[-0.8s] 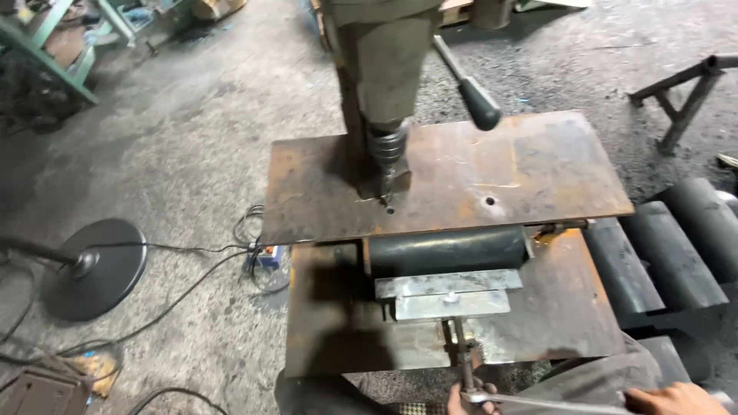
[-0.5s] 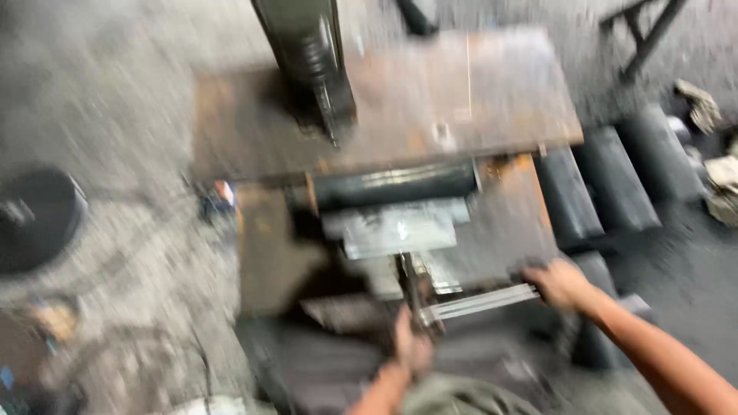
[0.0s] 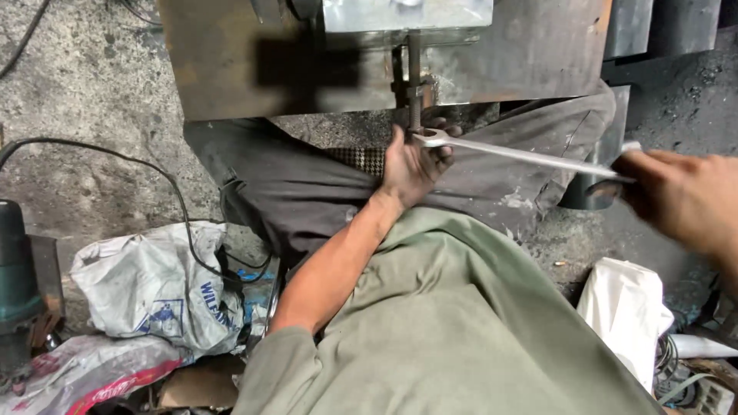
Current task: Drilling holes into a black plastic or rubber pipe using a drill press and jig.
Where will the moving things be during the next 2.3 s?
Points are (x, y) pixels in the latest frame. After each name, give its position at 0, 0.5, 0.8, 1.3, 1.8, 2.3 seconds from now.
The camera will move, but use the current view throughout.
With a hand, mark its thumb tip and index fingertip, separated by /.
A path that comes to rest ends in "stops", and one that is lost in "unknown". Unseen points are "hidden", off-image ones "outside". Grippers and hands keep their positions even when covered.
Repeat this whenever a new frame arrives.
long silver wrench: (525, 156) (488, 172) (476, 159) (483, 155) (491, 162) (480, 150)
threaded steel clamp bolt: (415, 88) (418, 94) (415, 94) (402, 104) (401, 117) (393, 116)
left hand: (393, 122)/(441, 121) (400, 122)/(438, 130) (394, 122)/(433, 125) (392, 132)/(415, 139) (390, 144)/(407, 151) (375, 150)/(409, 149)
right hand: (610, 198)/(623, 180) (582, 235)/(566, 188) (583, 214)/(550, 167) (553, 186)/(578, 170) (552, 164)/(561, 145) (542, 150)/(545, 132)

